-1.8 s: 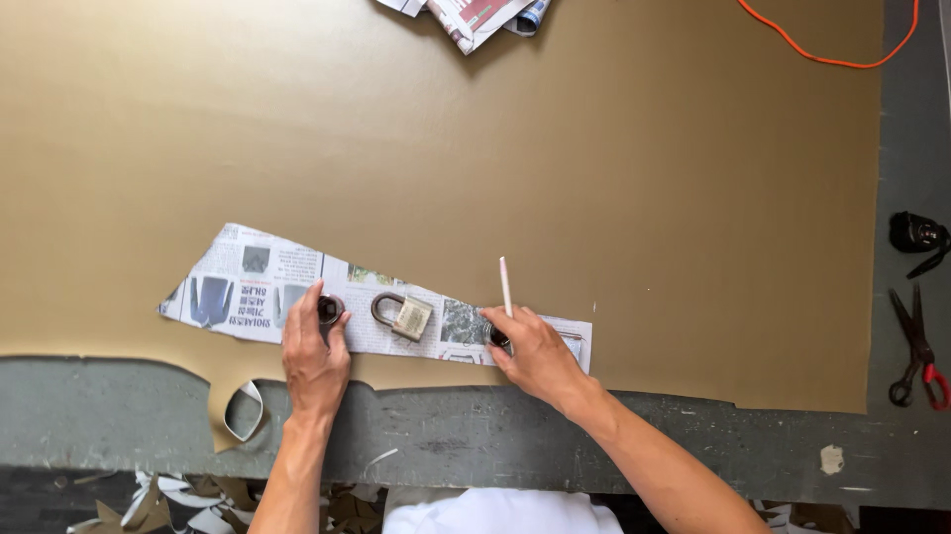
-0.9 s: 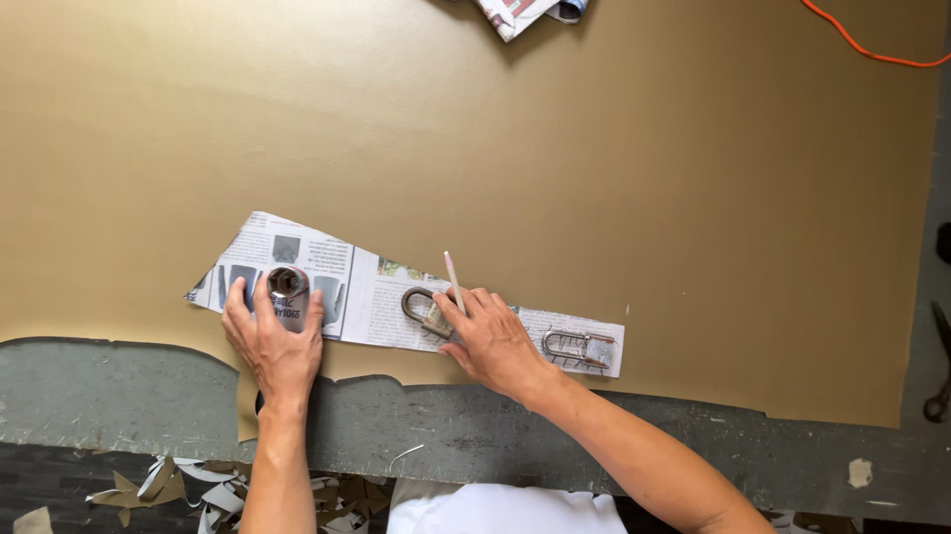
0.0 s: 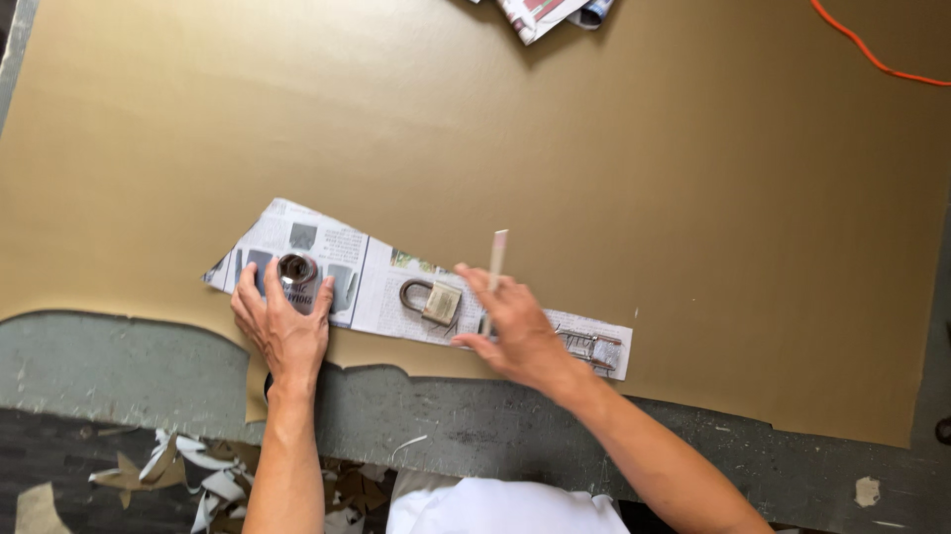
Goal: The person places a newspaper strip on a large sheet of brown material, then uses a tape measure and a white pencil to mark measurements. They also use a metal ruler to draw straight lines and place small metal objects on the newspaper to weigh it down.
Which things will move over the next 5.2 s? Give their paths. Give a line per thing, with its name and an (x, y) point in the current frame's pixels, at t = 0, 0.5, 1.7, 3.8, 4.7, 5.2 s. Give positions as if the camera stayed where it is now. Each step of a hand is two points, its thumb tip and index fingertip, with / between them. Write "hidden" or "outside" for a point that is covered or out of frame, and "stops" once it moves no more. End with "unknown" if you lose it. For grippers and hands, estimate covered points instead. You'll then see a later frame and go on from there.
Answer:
tall metal socket: (296, 273) (304, 248) stops
white pencil: (493, 277) (714, 330) outside hidden (839, 416) (839, 419)
long metal ruler: hidden hidden outside outside (687, 422) (697, 411)
left hand: (332, 281)/(277, 261) (294, 288)/(215, 273) (526, 359)/(507, 340) (516, 363)/(501, 344) (480, 372)/(449, 363) (495, 351)/(468, 337)
right hand: (462, 344)/(466, 268) (663, 327)/(683, 295) outside outside (792, 434)/(799, 412) (789, 433)/(798, 410)

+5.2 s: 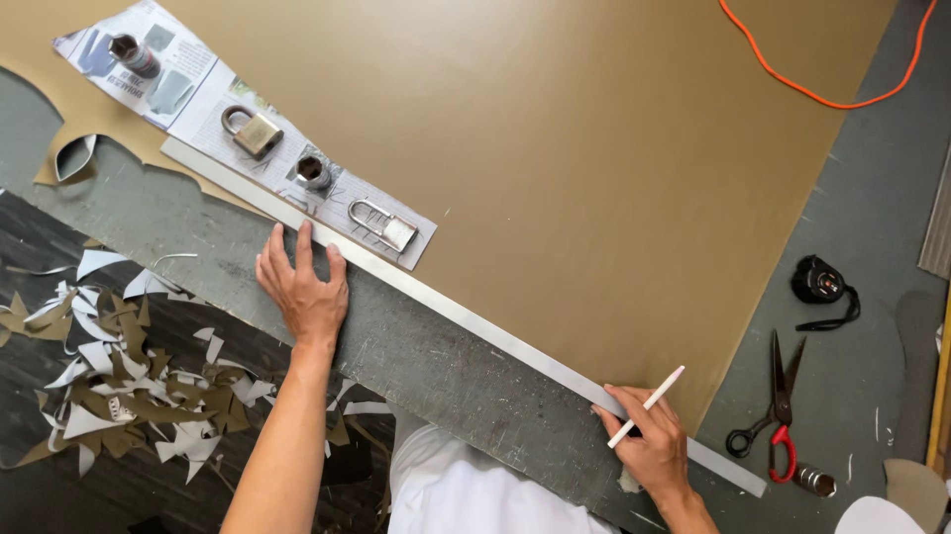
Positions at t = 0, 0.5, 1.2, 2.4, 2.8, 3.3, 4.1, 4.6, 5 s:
white pencil: (646, 406) (636, 412) (727, 459) (733, 468) (724, 459) (733, 461) (733, 464) (727, 461) (709, 455)
long metal ruler: (453, 311) (444, 307) (422, 297) (423, 294) (421, 288) (425, 283) stops
left hand: (332, 246)/(305, 221) (334, 246)/(304, 222) (334, 250)/(299, 225) (329, 242)/(296, 215) (329, 239)/(302, 214) (325, 232)/(296, 207) (323, 225)/(297, 198) (315, 223)/(296, 194) (319, 223)/(289, 194)
right hand: (599, 412)/(611, 388) (593, 409)/(603, 393) (673, 448)/(688, 431) (686, 460)/(698, 439) (677, 448)/(690, 428) (685, 445)/(699, 432) (686, 445)/(700, 434) (682, 439)/(693, 430) (674, 434)/(682, 425)

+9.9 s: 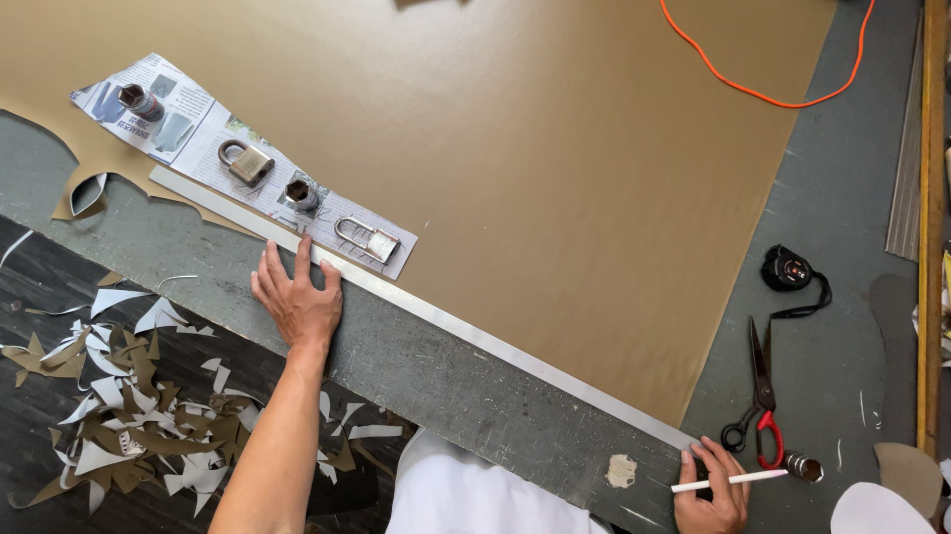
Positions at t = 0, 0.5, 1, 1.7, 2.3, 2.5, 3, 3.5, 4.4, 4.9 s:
long metal ruler: (416, 306) (415, 304) (416, 300) (409, 287) (418, 286) (420, 288) (417, 287) (417, 291) (440, 306) (449, 297)
left hand: (325, 265)/(307, 237) (326, 263)/(309, 235) (330, 259)/(316, 230) (333, 250)/(318, 225) (335, 243)/(319, 218) (336, 245)/(319, 221) (335, 244)/(318, 220) (332, 248)/(315, 223) (346, 265)/(334, 236) (356, 253)/(355, 233)

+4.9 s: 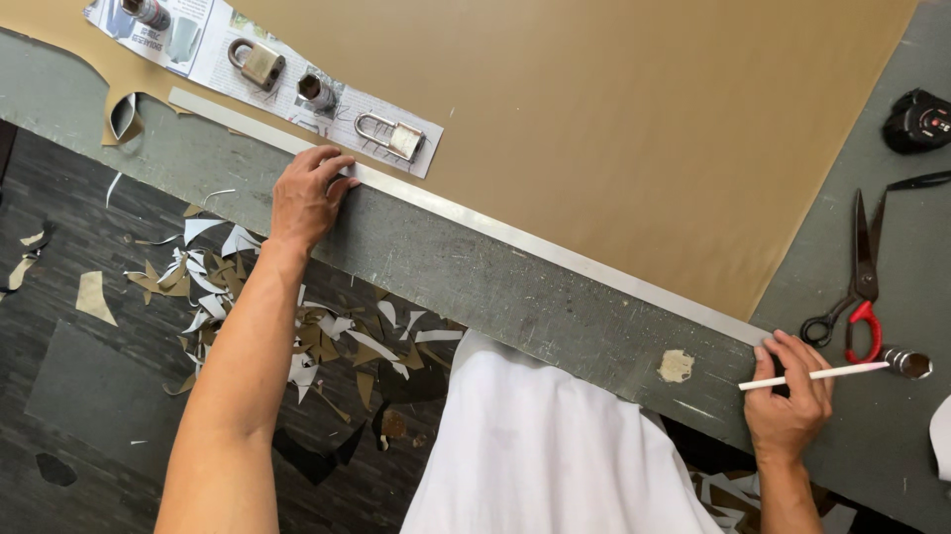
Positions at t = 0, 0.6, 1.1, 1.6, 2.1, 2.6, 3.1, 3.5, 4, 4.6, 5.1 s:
white pencil: (813, 375) (809, 384) (812, 385) (812, 378) (816, 373) (837, 356) (531, 226) (397, 189) (378, 182) (529, 216) (493, 205)
long metal ruler: (461, 215) (464, 198) (473, 213) (457, 217) (458, 220) (455, 227) (389, 206) (324, 203) (284, 188) (364, 211) (418, 228)
left hand: (356, 180)/(349, 158) (362, 174)/(359, 159) (359, 179)/(357, 161) (356, 183)/(350, 164) (358, 197)/(351, 176) (408, 212)/(346, 182) (423, 221)/(333, 187) (421, 219)/(334, 193) (420, 217)/(336, 189) (412, 221)/(339, 197) (619, 324)/(610, 292)
right hand: (763, 353)/(769, 349) (762, 359)/(771, 351) (762, 359)/(771, 352) (762, 352)/(769, 349) (763, 352)/(770, 343) (785, 332)/(818, 307) (521, 212)/(505, 217) (392, 192)/(386, 184) (366, 183)/(363, 179) (519, 220)/(511, 217) (491, 209)/(481, 202)

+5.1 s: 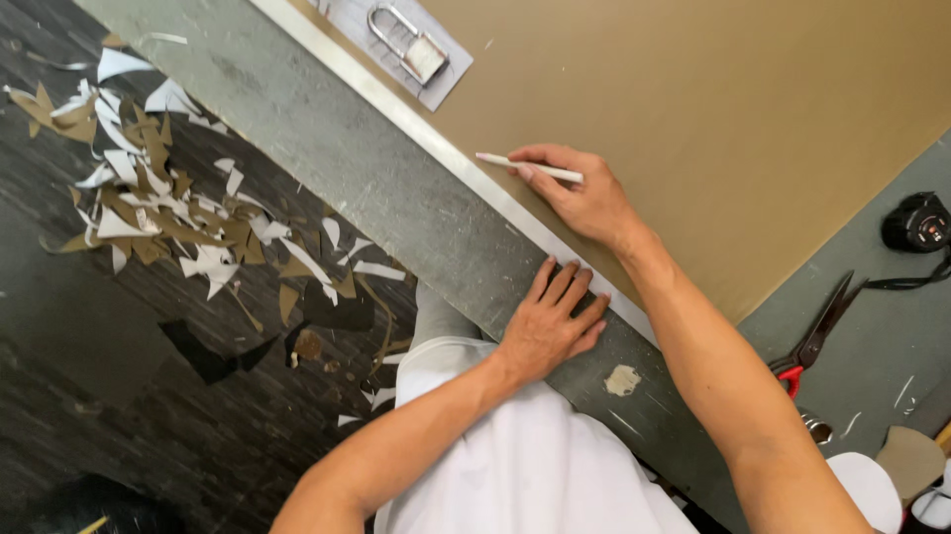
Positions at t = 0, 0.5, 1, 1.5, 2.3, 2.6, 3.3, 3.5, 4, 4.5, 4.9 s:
white pencil: (529, 168) (725, 386) (704, 360) (682, 317) (786, 508) outside (801, 472) (745, 332) (525, 209) (506, 33) outside
long metal ruler: (475, 178) (492, 188) (481, 186) (489, 203) (856, 217) outside outside stops
black tape measure: (917, 224) (917, 224) (917, 224) (917, 224) (917, 224) (920, 213) (697, 274) (618, 298) (475, 247) (387, 193) (391, 165)
left hand: (599, 329)/(605, 296) (593, 344)/(612, 311) (590, 346)/(606, 311) (590, 342)/(610, 309) (745, 302)/(790, 265) (923, 240)/(946, 179) (704, 247)/(734, 248) (633, 284)/(644, 247) (506, 259)/(479, 228) (399, 178)/(389, 169) (392, 152)/(385, 154)
right hand: (526, 172)/(515, 159) (722, 393)/(708, 370) (688, 371)/(682, 359) (635, 348)/(658, 326) (738, 491)/(751, 491) (740, 520)/(746, 522) (762, 451)/(773, 445) (706, 339)/(709, 322) (503, 239)/(496, 221) (500, 94)/(493, 81) (482, 43)/(468, 18)

